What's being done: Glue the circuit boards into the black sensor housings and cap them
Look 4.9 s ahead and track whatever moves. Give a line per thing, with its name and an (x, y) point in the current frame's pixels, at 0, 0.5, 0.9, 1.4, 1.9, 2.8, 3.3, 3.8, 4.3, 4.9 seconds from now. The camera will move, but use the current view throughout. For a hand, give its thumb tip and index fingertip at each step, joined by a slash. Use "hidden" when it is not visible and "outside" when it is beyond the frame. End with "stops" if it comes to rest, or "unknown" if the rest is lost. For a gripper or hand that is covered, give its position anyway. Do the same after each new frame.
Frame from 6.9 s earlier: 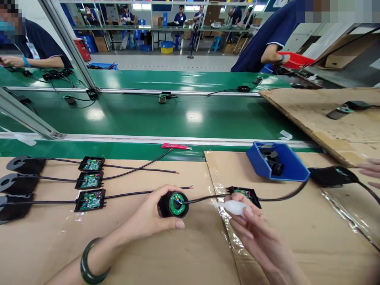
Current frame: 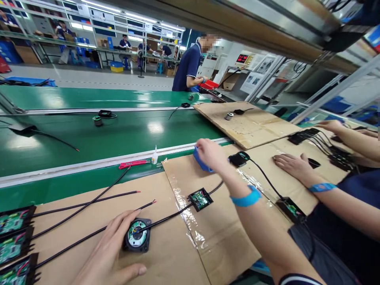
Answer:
black sensor housing with cable and circuit box: (137, 235) (132, 243) (133, 243) (134, 243) (139, 241) (139, 243) (139, 242) (141, 240) (141, 240) (142, 244)
round black cap: hidden (214, 159) (146, 271) (126, 241) (132, 237) (137, 242) (138, 241) (139, 239) (139, 239) (140, 243)
left hand: (133, 256)/(138, 214) (118, 233)/(126, 207) outside/(158, 249) (126, 243)/(136, 225) (134, 254)/(137, 222) (139, 258)/(143, 245) (142, 253)/(146, 245) (141, 248)/(145, 246) (143, 257)/(147, 245) (146, 260)/(147, 238)
right hand: (191, 151)/(191, 150) (214, 158)/(212, 159) (136, 258)/(145, 244) (160, 228)/(157, 227) (146, 251)/(151, 227) (156, 231)/(143, 232) (156, 231)/(143, 231) (157, 232)/(142, 231) (165, 234)/(154, 227) (152, 240)/(140, 224)

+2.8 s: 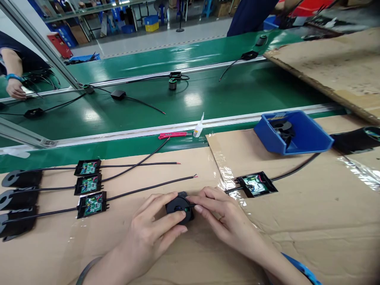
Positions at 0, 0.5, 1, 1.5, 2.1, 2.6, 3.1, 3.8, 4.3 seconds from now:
black sensor housing with cable and circuit box: (180, 210) (181, 209) (182, 208) (181, 207) (185, 212) (189, 212) (187, 212) (187, 215) (184, 216)
round black cap: (178, 208) (179, 208) (180, 207) (179, 205) (183, 212) (187, 210) (185, 210) (187, 212) (186, 215)
left hand: (181, 223)/(186, 214) (184, 220)/(189, 215) (182, 214)/(186, 214) (183, 221)/(187, 213) (188, 228)/(191, 210) (190, 206)/(193, 190) (191, 206)/(193, 196) (192, 199)/(188, 201) (186, 188)/(191, 196)
right hand: (198, 205)/(184, 201) (198, 204)/(184, 200) (199, 205)/(183, 200) (210, 211)/(198, 201) (197, 215)/(180, 192) (194, 216)/(183, 196) (190, 215)/(182, 200) (183, 220)/(176, 203) (188, 220)/(178, 206)

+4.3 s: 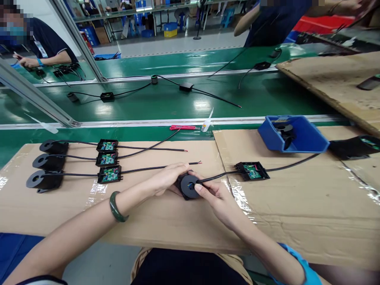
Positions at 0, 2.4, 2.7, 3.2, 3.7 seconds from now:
round black cap: (190, 186) hidden hidden hidden (184, 180)

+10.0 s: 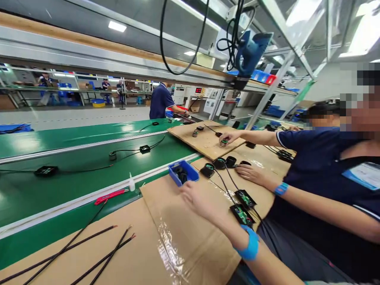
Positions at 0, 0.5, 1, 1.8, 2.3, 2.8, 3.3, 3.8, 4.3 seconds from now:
white glue bottle: (132, 184) (132, 184) (132, 184) (132, 184) (132, 184) (130, 187) (138, 245) (158, 255) (171, 276)
black sensor housing with cable and circuit box: (207, 170) (212, 165) (184, 228) hidden hidden outside outside outside outside
right hand: (181, 196)/(178, 196) (206, 164)/(209, 161) (172, 229)/(167, 197) unknown

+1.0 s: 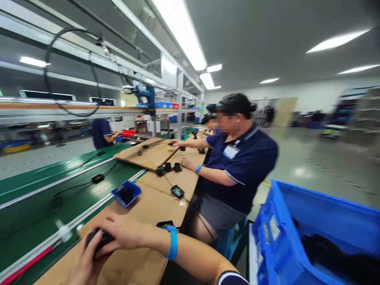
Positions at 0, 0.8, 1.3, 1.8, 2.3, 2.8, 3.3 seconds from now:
white glue bottle: (64, 232) (64, 232) (64, 232) (62, 237) outside outside outside
black sensor housing with cable and circuit box: (100, 241) hidden hidden outside outside outside outside

